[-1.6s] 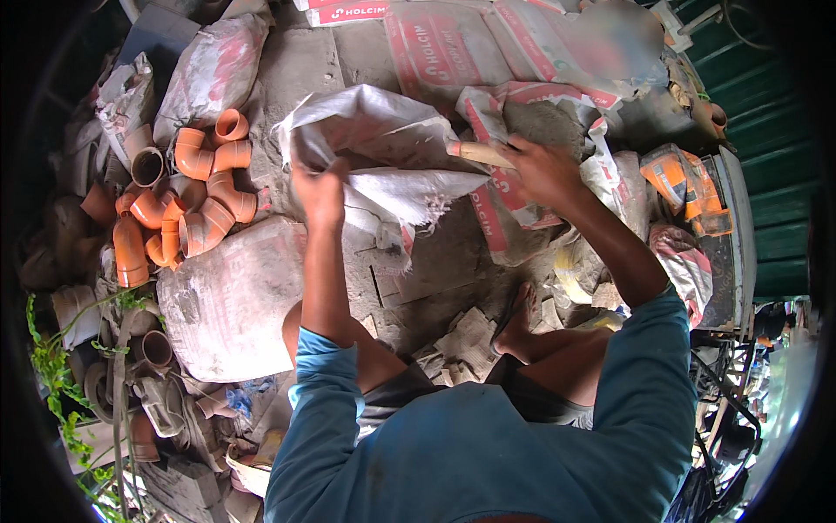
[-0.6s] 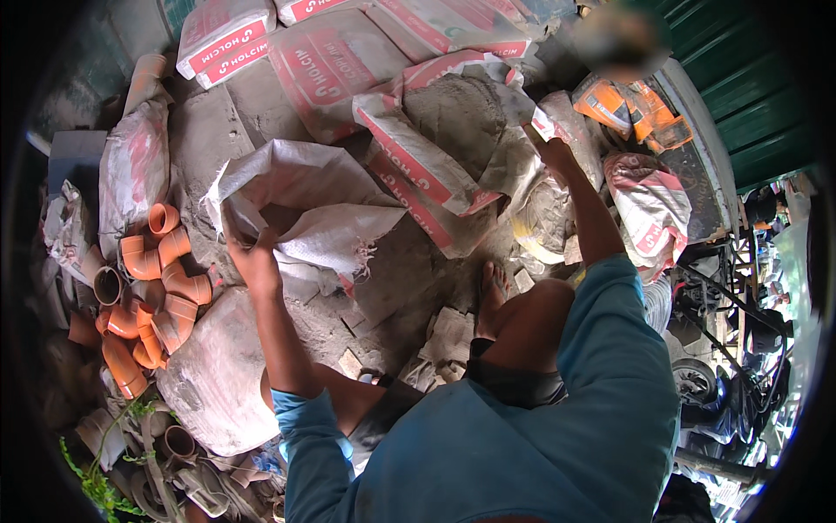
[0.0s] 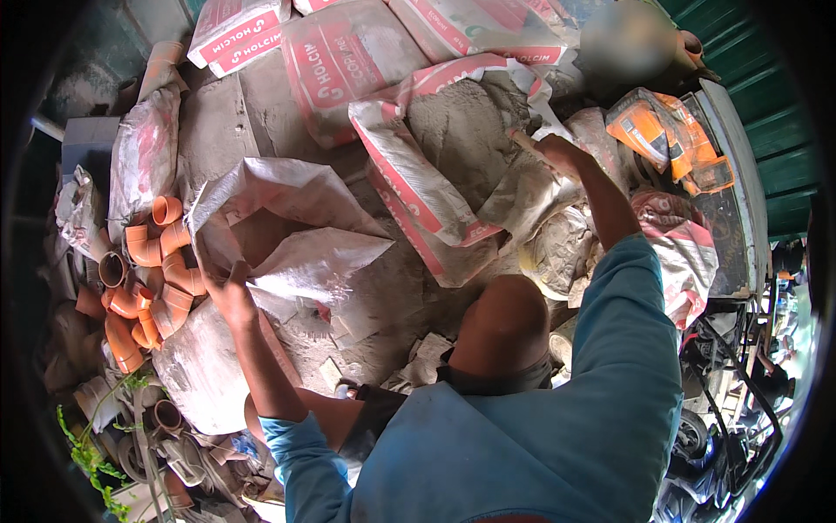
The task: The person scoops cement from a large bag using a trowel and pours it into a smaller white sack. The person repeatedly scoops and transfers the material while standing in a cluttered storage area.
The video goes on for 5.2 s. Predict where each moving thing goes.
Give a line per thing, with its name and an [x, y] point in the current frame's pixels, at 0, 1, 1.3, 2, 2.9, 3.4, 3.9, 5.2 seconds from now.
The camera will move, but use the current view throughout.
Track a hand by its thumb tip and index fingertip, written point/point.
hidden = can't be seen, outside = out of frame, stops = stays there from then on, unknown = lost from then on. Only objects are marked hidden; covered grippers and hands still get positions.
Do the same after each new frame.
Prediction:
wooden-handled trowel: [517, 136] [509, 151] [510, 143] [292, 226] [542, 141] [499, 148] [458, 172] [285, 231]
small white woven sack: [287, 229] [284, 226] [275, 235] [245, 260] [265, 250] [272, 244] [270, 242] [238, 256]
left hand: [241, 264]/[204, 232] [256, 252]/[216, 219] [262, 253]/[218, 217] [260, 259]/[221, 225] [233, 268]/[195, 240] [233, 271]/[193, 243] [233, 261]/[190, 235] [238, 263]/[204, 234]
right hand: [532, 146]/[538, 157] [536, 165]/[534, 183] [545, 156]/[547, 177] [315, 229]/[334, 217] [559, 158]/[575, 167] [519, 158]/[528, 167] [478, 177]/[477, 197] [319, 237]/[326, 218]

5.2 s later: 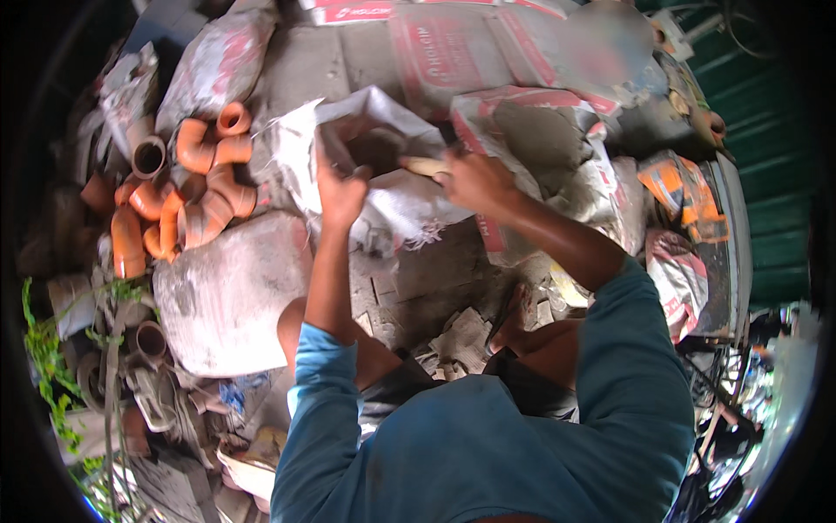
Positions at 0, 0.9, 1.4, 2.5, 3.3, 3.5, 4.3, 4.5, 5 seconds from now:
wooden-handled trowel: [408, 162] [529, 155] [553, 167] [578, 164] [564, 169] [565, 169] [569, 142] [531, 137] [394, 145]
small white woven sack: [366, 163] [381, 171] [381, 171] [392, 168] [393, 166] [392, 164] [381, 168] [373, 171] [357, 182]
left hand: [363, 169]/[337, 131] [331, 173]/[301, 141] [331, 174]/[296, 137] [363, 160]/[323, 129] [357, 179]/[323, 139] [361, 174]/[325, 136] [378, 177]/[343, 137] [378, 180]/[344, 134] [362, 189]/[330, 144]
right hand: [443, 176]/[449, 165] [543, 165]/[533, 180] [558, 175]/[550, 185] [592, 183]/[595, 181] [584, 180]/[581, 188] [585, 182]/[580, 190] [600, 153]/[603, 167] [572, 143]/[576, 158] [442, 156]/[434, 130]

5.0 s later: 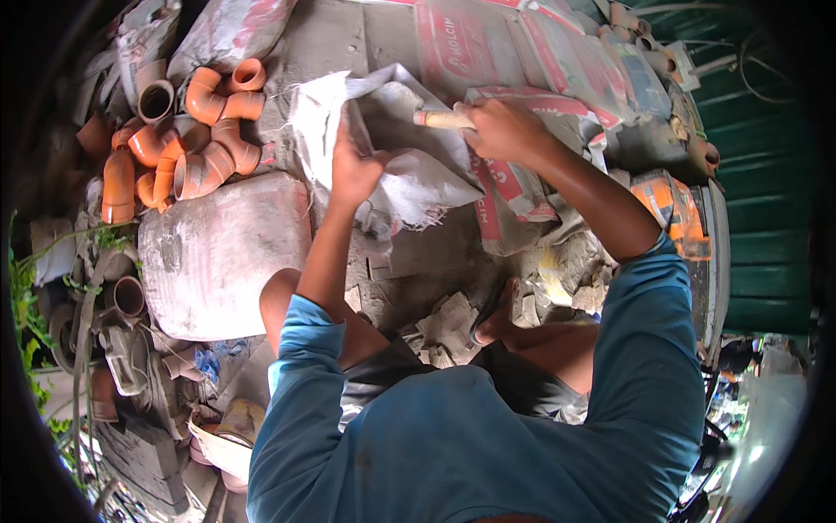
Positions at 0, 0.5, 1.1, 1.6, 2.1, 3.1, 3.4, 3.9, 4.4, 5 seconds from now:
wooden-handled trowel: [422, 118] [589, 156] [581, 185] [585, 208] [577, 195] [555, 203] [571, 190] [593, 159] [455, 136] [528, 138]
small white woven sack: [381, 146] [403, 149] [413, 146] [410, 146] [412, 145] [412, 146] [406, 141] [402, 142] [386, 149] [402, 149]
left hand: [385, 154]/[360, 105] [370, 155]/[345, 110] [370, 153]/[348, 104] [372, 154]/[353, 105] [375, 157]/[359, 106] [381, 158]/[365, 108] [378, 159]/[359, 110] [388, 156]/[364, 107] [385, 156]/[360, 103] [363, 159]/[344, 107]
right hand: [467, 135]/[462, 110] [603, 176]/[602, 184] [587, 196]/[587, 203] [594, 219]/[593, 227] [588, 213]/[591, 215] [571, 221]/[564, 229] [586, 212]/[577, 219] [621, 182]/[614, 193] [491, 157]/[490, 149] [556, 173]/[554, 169]

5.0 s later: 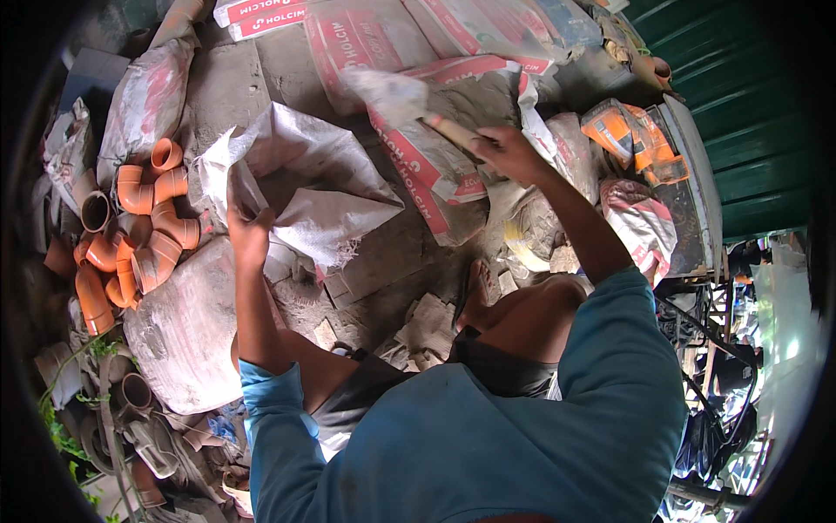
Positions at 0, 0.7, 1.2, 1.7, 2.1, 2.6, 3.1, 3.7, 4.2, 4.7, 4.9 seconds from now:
wooden-handled trowel: [432, 120] [496, 148] [470, 145] [501, 138] [491, 117] [328, 175] [429, 127] [512, 119] [498, 129] [497, 104] [494, 110]
small white woven sack: [302, 186] [308, 186] [307, 183] [302, 184] [295, 182] [278, 197] [296, 188] [307, 191] [308, 187] stops
left hand: [267, 211]/[234, 168] [264, 224]/[228, 179] [268, 221]/[231, 180] [268, 221]/[236, 173] [285, 199]/[246, 164] [286, 199]/[243, 164] [272, 206]/[239, 166] [267, 225]/[229, 183] [268, 220]/[232, 178] [275, 217]/[236, 176] [280, 218]/[241, 177]
right hand: [473, 147]/[474, 142] [515, 160]/[508, 158] [497, 156]/[486, 154] [523, 147]/[513, 151] [529, 127]/[521, 136] [374, 183]/[360, 162] [472, 155]/[470, 139] [529, 131]/[528, 121] [528, 140]/[522, 125] [516, 122]/[518, 116] [515, 125]/[514, 113]

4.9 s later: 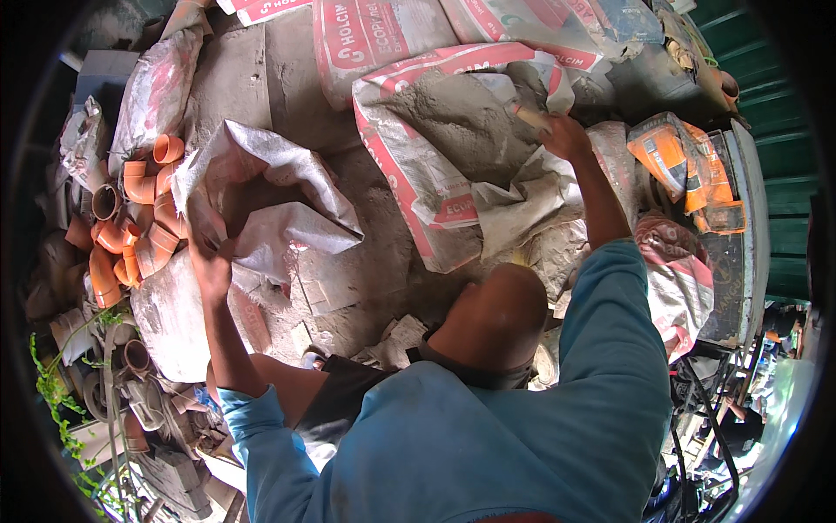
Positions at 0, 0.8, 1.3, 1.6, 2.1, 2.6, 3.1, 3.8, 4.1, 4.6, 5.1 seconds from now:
wooden-handled trowel: [517, 110] [519, 149] [487, 148] [512, 131] [440, 127] [256, 205] [458, 145] [455, 149] [469, 142] [513, 123] [288, 195]
small white woven sack: [265, 203] [265, 200] [263, 198] [263, 197] [238, 215] [220, 233] [246, 218] [261, 215] [259, 213] [251, 216] [230, 224]
left hand: [231, 242]/[195, 201] [229, 238]/[202, 194] [230, 231]/[200, 189] [235, 230]/[210, 190] [238, 230]/[205, 190] [223, 243]/[187, 202] [224, 246]/[196, 204] [218, 255]/[187, 208] [218, 256]/[190, 209] [228, 243]/[198, 198] [224, 246]/[193, 202]
right hand: [542, 132]/[543, 116] [546, 168]/[543, 172] [518, 167]/[513, 176] [545, 153]/[541, 162] [495, 135]/[498, 142] [299, 213]/[287, 189] [501, 180]/[506, 159] [488, 165]/[485, 166] [504, 162]/[499, 162] [558, 153]/[553, 155] [330, 207]/[326, 186]

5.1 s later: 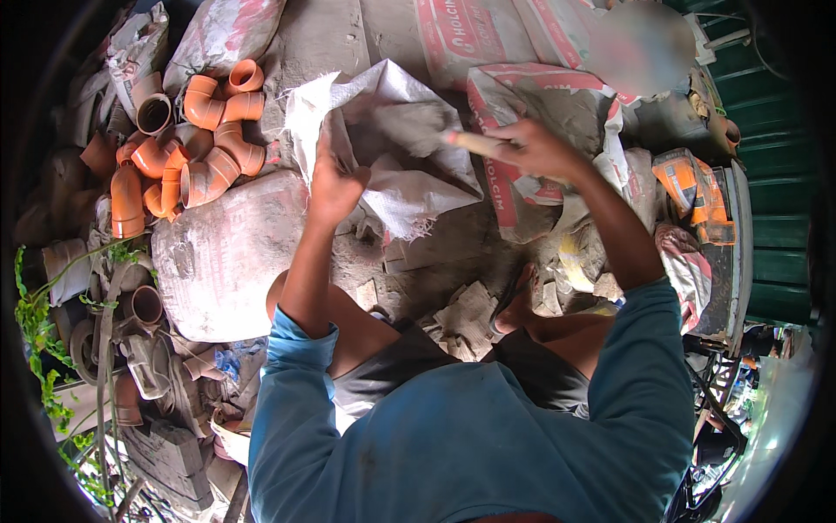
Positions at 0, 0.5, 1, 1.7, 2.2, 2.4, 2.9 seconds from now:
wooden-handled trowel: [451, 137] [426, 155] [404, 160] [364, 172] [367, 193] [367, 201] [352, 213]
small white woven sack: [383, 146] [375, 149] [378, 149] [386, 159] [369, 160] [364, 163] [379, 156]
left hand: [368, 167]/[336, 115] [367, 171]/[340, 121] [354, 173]/[333, 164] [366, 180]/[370, 189] [373, 204]/[352, 197] [375, 219]/[352, 199] [359, 187]/[345, 179]
right hand: [499, 156]/[487, 140] [461, 179]/[466, 182] [419, 193]/[408, 197] [428, 205]/[426, 211] [418, 182]/[369, 175] [376, 179]/[357, 178] [406, 183]/[360, 177]

